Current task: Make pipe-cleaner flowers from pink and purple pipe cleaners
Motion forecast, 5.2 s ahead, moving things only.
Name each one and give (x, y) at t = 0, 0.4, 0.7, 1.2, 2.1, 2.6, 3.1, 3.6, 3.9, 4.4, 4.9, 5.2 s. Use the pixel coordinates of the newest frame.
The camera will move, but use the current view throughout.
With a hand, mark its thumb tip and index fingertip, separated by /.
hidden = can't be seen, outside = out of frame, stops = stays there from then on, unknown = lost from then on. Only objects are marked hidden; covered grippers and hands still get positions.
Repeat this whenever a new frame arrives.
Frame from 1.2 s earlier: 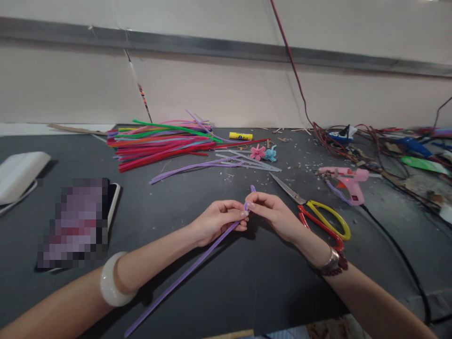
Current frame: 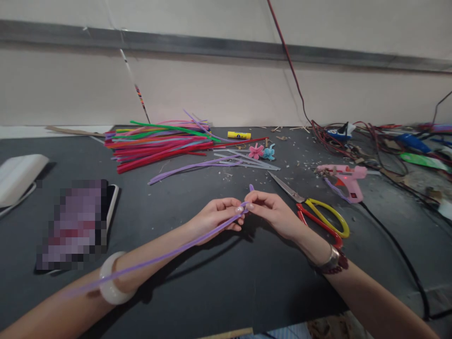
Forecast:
purple pipe cleaner: (189, 245) (203, 260) (204, 262) (205, 260) (287, 198) (268, 181) (263, 183) (268, 246) (274, 247) (269, 173) (270, 169) (253, 182)
left hand: (244, 210)/(245, 211) (247, 220)/(246, 217) (247, 220)/(244, 219) (242, 207)/(239, 206) (231, 191)/(235, 190) (237, 197)/(245, 195) (236, 198)/(242, 195) (236, 198)/(236, 196) (241, 205)/(241, 204) (245, 211)/(249, 207) (248, 217)/(249, 214) (249, 221)/(249, 218)
right hand: (248, 206)/(247, 211) (245, 207)/(247, 213) (243, 203)/(246, 213) (240, 227)/(230, 228) (250, 198)/(248, 199) (249, 201)/(243, 200) (249, 197)/(245, 197) (249, 215)/(238, 213) (247, 216)/(237, 214) (245, 204)/(243, 203) (245, 202)/(244, 203) (248, 198)/(250, 191)

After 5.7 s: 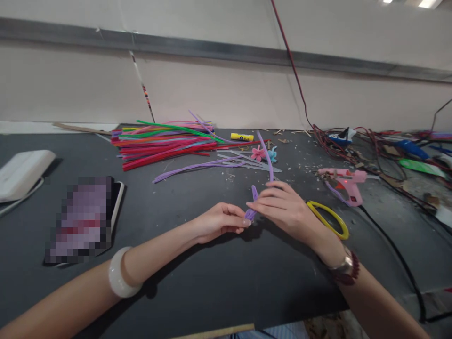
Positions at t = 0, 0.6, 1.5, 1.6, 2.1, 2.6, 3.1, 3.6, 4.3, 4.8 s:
purple pipe cleaner: (251, 213) (255, 231) (254, 223) (255, 229) (252, 212) (252, 202) (248, 194) (259, 232) (248, 206) (244, 217)
left hand: (251, 225)/(248, 224) (253, 238)/(252, 238) (251, 228)/(256, 228) (252, 233)/(256, 233) (250, 219)/(253, 218) (251, 207)/(254, 204) (250, 199)/(249, 197) (247, 195)/(244, 194) (246, 208)/(254, 196) (240, 219)/(245, 220)
right hand: (260, 210)/(245, 210) (264, 223)/(259, 229) (264, 223)/(253, 221) (263, 223)/(253, 225) (262, 207)/(255, 207) (259, 200)/(251, 200) (254, 205)/(248, 204) (251, 209)/(250, 204) (252, 211)/(251, 213) (248, 223)/(248, 224)

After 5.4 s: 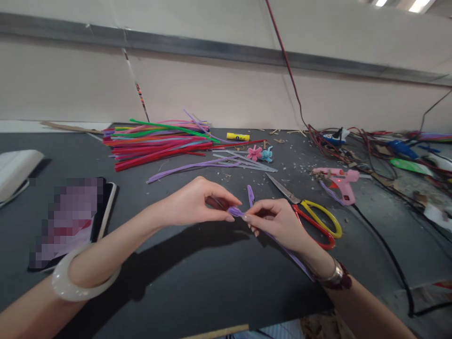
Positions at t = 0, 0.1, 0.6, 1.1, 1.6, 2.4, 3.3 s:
purple pipe cleaner: (239, 213) (240, 215) (233, 223) (235, 219) (240, 214) (238, 212) (240, 199)
left hand: (234, 219)/(245, 211) (235, 216)/(244, 211) (229, 219)/(240, 221) (224, 220)/(231, 227) (235, 214)/(244, 214) (235, 212)/(238, 213) (242, 204)/(244, 195)
right hand: (244, 219)/(245, 222) (243, 220)/(244, 222) (240, 225)/(242, 230) (240, 223)/(242, 228) (240, 217)/(241, 219) (243, 213)/(238, 212) (247, 205)/(242, 208)

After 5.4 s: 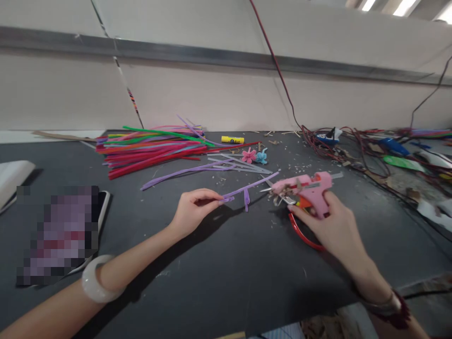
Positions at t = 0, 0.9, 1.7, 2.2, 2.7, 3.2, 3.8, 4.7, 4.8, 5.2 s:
purple pipe cleaner: (247, 186) (236, 201) (238, 205) (254, 200) (254, 201) (237, 206) stops
pink hot glue gun: hidden (276, 195) (278, 200) (323, 165) (319, 174) stops
left hand: (222, 203)/(223, 202) (224, 207)/(226, 207) (224, 208)/(226, 208) (225, 206)/(225, 205) (225, 208)/(226, 207) (226, 209)/(227, 209) (226, 209)/(226, 210) (230, 214)/(228, 214) stops

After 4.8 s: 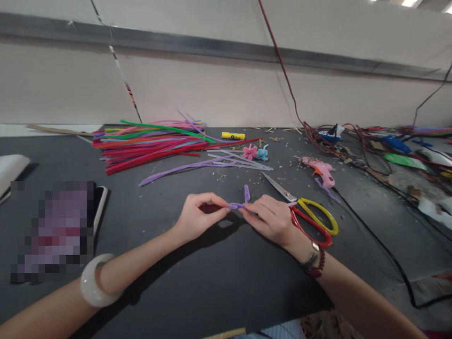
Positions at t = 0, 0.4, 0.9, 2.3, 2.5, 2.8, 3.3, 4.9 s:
purple pipe cleaner: (239, 206) (238, 205) (235, 199) (224, 233) (218, 232) (215, 229) (213, 230) (218, 243)
red and yellow scissors: (301, 207) (301, 207) (301, 207) hidden hidden hidden (280, 245) (288, 228)
left hand: (231, 211)/(228, 211) (231, 210)/(227, 210) (219, 192)/(217, 188) (234, 207)/(236, 212) (235, 206)/(235, 211) (235, 206)/(237, 214) (236, 208)/(237, 217) (236, 211)/(238, 220)

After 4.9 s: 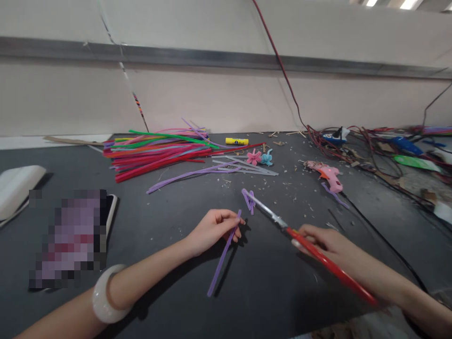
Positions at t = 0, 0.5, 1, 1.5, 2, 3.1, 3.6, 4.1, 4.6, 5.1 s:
purple pipe cleaner: (225, 251) (224, 249) (234, 231) (235, 220) (240, 227) (240, 241) (240, 241) (243, 248) (244, 241) (242, 237)
red and yellow scissors: (297, 236) (308, 203) stops
left hand: (242, 219)/(244, 227) (245, 225)/(247, 229) (244, 226)/(245, 226) (241, 218)/(240, 216) (244, 225)/(244, 227) (249, 233)/(246, 241) (249, 232)/(246, 239) (252, 242)/(247, 248) (251, 237)/(250, 239) (250, 230)/(245, 235)
right hand: (288, 244)/(302, 256) (279, 216)/(269, 206) (256, 208)/(249, 205) (247, 218)/(243, 215) (246, 219)/(244, 215) (245, 214)/(240, 222) (245, 212)/(238, 210) (242, 219)/(241, 226) (244, 214)/(241, 218) (245, 213)/(245, 218)

